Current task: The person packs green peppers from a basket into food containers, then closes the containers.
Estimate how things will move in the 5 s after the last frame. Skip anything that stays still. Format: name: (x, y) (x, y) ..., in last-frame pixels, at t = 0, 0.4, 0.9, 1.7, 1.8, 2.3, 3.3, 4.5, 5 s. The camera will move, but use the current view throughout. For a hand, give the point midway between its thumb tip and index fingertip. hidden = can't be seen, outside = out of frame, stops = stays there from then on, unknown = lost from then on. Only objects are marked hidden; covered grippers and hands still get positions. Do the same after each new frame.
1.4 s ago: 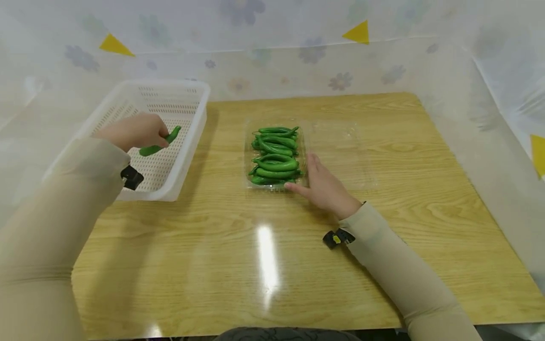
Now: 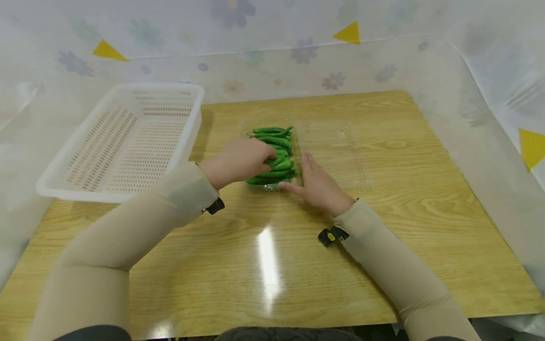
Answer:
green pepper: (271, 163) (275, 172) (277, 176) (276, 175) hidden hidden hidden hidden hidden
clear plastic clamshell container: (274, 156) (274, 156) (274, 156) (274, 156) (274, 156) (274, 156) (272, 158) (282, 166) (280, 166)
left hand: (271, 170) (278, 178) (275, 183) (275, 177) (274, 170) (274, 139) (256, 132) (241, 174) (246, 189)

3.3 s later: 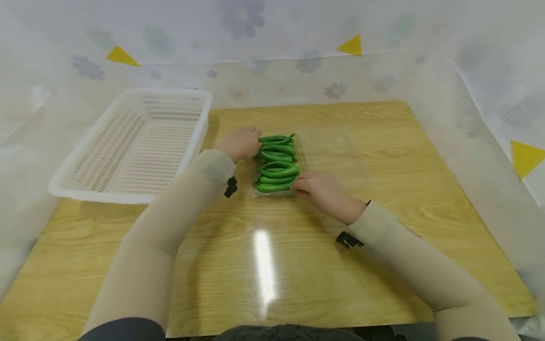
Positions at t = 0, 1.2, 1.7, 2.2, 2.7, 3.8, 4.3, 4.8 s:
clear plastic clamshell container: (278, 163) (289, 170) stops
left hand: (263, 138) (249, 177) (254, 192) (255, 199) (257, 202) (252, 118) stops
right hand: (296, 193) (330, 169) (329, 163) (328, 162) (325, 160) (320, 133) (325, 128) (326, 125)

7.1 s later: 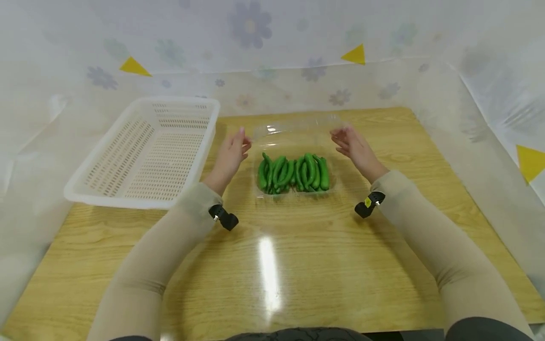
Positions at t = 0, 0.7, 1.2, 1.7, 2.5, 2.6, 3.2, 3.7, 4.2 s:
left hand: (250, 134) (256, 157) (256, 180) (263, 192) (258, 188) stops
right hand: (341, 129) (339, 149) (342, 169) (338, 180) (333, 178) stops

